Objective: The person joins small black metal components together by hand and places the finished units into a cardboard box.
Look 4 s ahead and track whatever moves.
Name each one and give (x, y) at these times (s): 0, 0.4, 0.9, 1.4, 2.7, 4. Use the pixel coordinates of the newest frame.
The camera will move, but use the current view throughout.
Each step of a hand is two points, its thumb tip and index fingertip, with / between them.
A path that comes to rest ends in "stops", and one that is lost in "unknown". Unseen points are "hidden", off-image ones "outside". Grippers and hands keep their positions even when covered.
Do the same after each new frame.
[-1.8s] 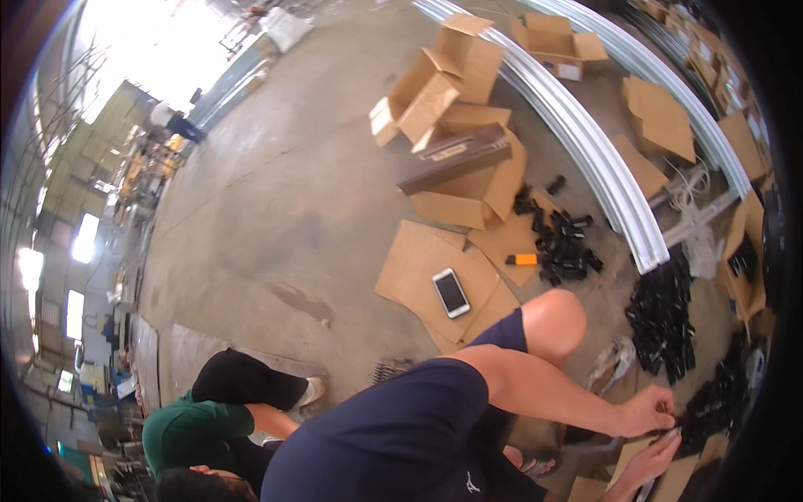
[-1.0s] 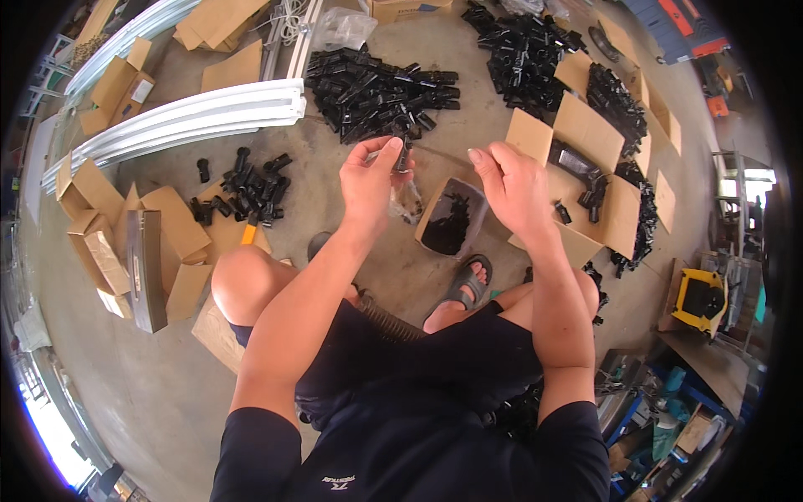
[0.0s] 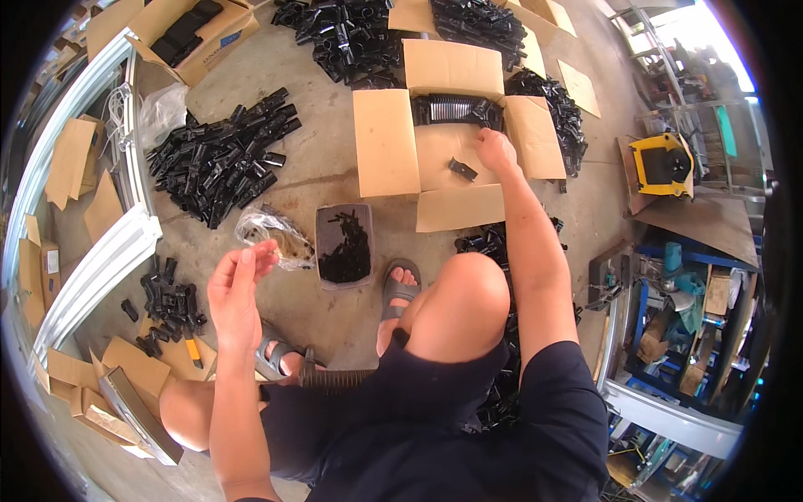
black metal clamp half: hidden hidden (409, 151) (245, 267) (231, 263) (244, 266)
black metal clamp half: hidden (480, 136) (420, 144) (283, 229) (245, 257) hidden
left hand: (245, 253)/(260, 252) (271, 245)/(283, 246) (319, 249)/(343, 243) (217, 266)/(238, 238) (229, 271)/(240, 239) (255, 296)/(250, 255)
right hand: (472, 139)/(481, 137) (475, 141)/(485, 145) (431, 161)/(427, 165) (303, 243)/(295, 233) (268, 291)/(248, 254) (272, 299)/(261, 267)

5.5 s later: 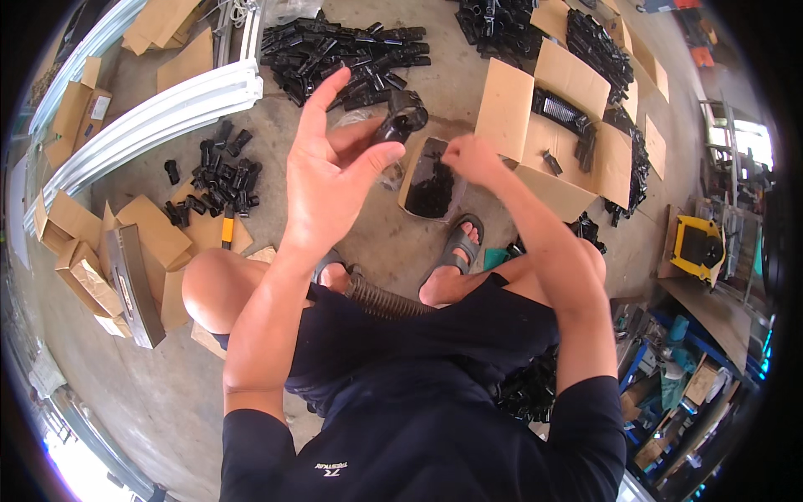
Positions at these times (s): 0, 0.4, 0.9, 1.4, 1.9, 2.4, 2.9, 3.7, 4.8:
black metal clamp half: (400, 120) (395, 138) (408, 133) (414, 152) (406, 144) (398, 135) (390, 127) (287, 68) (386, 94)
left hand: (400, 148)/(349, 74) (399, 161)/(360, 80) (393, 158)/(389, 87) (397, 171)/(410, 98) (393, 171)/(406, 101) (377, 168)/(383, 103) (397, 145)/(378, 115) (271, 85)/(280, 75) (367, 97)/(373, 96)
right hand: (444, 158)/(449, 158) (420, 183)/(419, 178) (441, 159)/(437, 158) (421, 157)/(416, 143) (417, 170)/(404, 142) (406, 166)/(400, 151) (450, 105)/(453, 99) (388, 175)/(391, 172) (427, 106)/(420, 91)

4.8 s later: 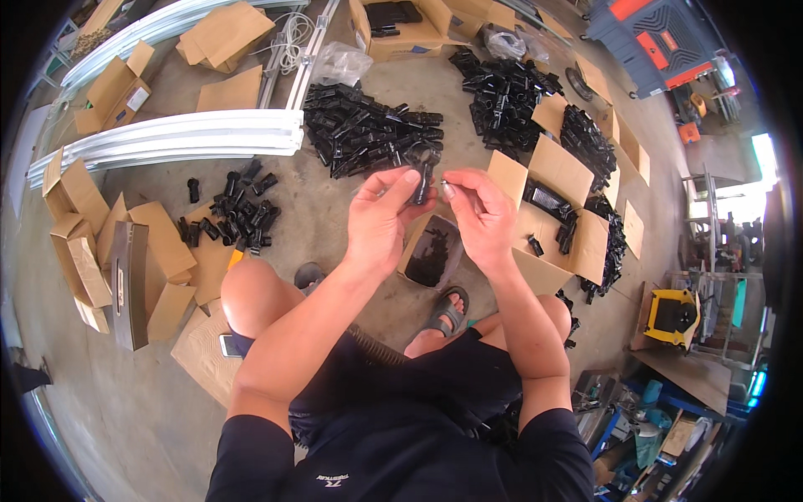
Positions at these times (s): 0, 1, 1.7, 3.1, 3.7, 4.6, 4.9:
black metal clamp half: (422, 173) (432, 182) (437, 190) (444, 196) stops
left hand: (409, 173)/(411, 173) (420, 184)/(420, 180) (427, 194)/(427, 189) (434, 198)/(432, 194) (430, 194)/(429, 190) (432, 198)/(431, 191) (431, 202)/(430, 193)
right hand: (449, 188)/(447, 175) (446, 191)/(450, 181) (449, 196)/(459, 197) (451, 202)/(464, 205) (453, 203)/(459, 200) (436, 227)/(462, 158) (436, 234)/(455, 163)

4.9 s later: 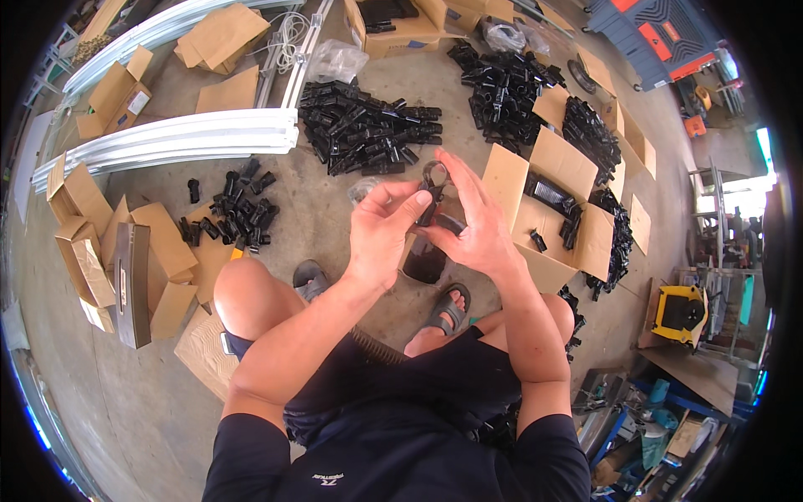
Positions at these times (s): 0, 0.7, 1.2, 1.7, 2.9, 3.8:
black metal clamp half: (432, 191) (453, 192) (254, 197) hidden hidden hidden
black metal clamp half: hidden hidden hidden hidden (561, 229) (545, 190)
left hand: (422, 196)/(421, 187) (440, 201)/(437, 190) (246, 188)/(250, 187) (214, 192)/(210, 196) (411, 248)/(410, 232) (477, 230)/(479, 205)
right hand: (428, 229)/(445, 154) (462, 193)/(468, 203) (465, 212)/(482, 221) (550, 232)/(554, 237) (558, 230)/(565, 226) (537, 195)/(535, 180)

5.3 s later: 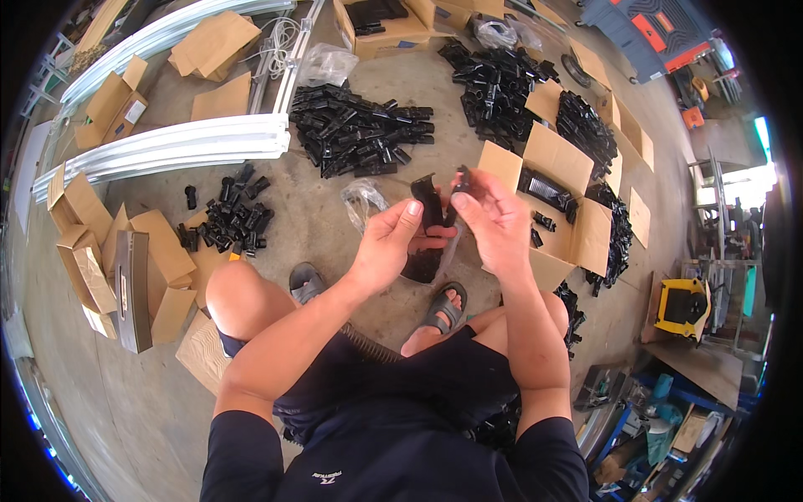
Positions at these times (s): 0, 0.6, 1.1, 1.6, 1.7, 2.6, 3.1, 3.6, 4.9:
black metal clamp half: (428, 202) (441, 205) (439, 208) (444, 214) (445, 215) (399, 177) (419, 191) (407, 209) (378, 146)
left hand: (422, 206)/(440, 196) (436, 229)/(441, 199) (434, 230)/(438, 199) (440, 238)/(443, 208) (440, 238)/(443, 204) (404, 193)/(367, 144) (404, 214)/(407, 156) (393, 222)/(408, 165) (345, 156)/(352, 155)
right hand: (455, 200)/(458, 175) (445, 224)/(448, 192) (442, 227)/(444, 197) (444, 228)/(443, 200) (444, 226)/(443, 198) (423, 251)/(422, 248) (449, 208)/(444, 204) (413, 214)/(411, 207) (377, 234)/(379, 233)

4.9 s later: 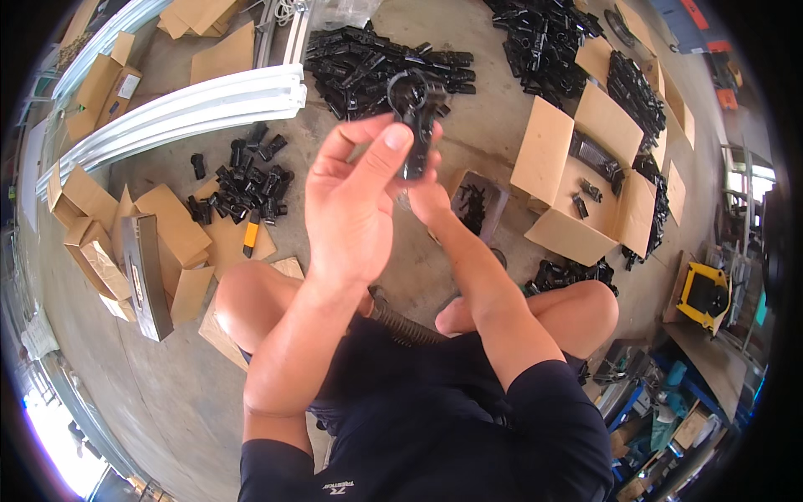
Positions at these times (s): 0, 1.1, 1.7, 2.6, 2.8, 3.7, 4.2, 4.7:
black metal clamp half: (417, 119) (452, 154) (462, 153) (467, 160) (469, 164) (474, 163) (492, 164) (196, 159)
left hand: (371, 136)/(380, 132) (433, 163)/(431, 161) (448, 164)/(444, 160) (452, 170)/(449, 162) (455, 173)/(452, 168) (460, 169)/(457, 165) (478, 176)/(472, 169) (189, 169)/(197, 164)
right hand: (400, 194)/(401, 192) (479, 176)/(478, 159) (477, 166)/(486, 165) (478, 172)/(491, 171) (484, 170)/(497, 171) (488, 171)/(497, 173) (503, 167)/(504, 183) (466, 206)/(484, 207)

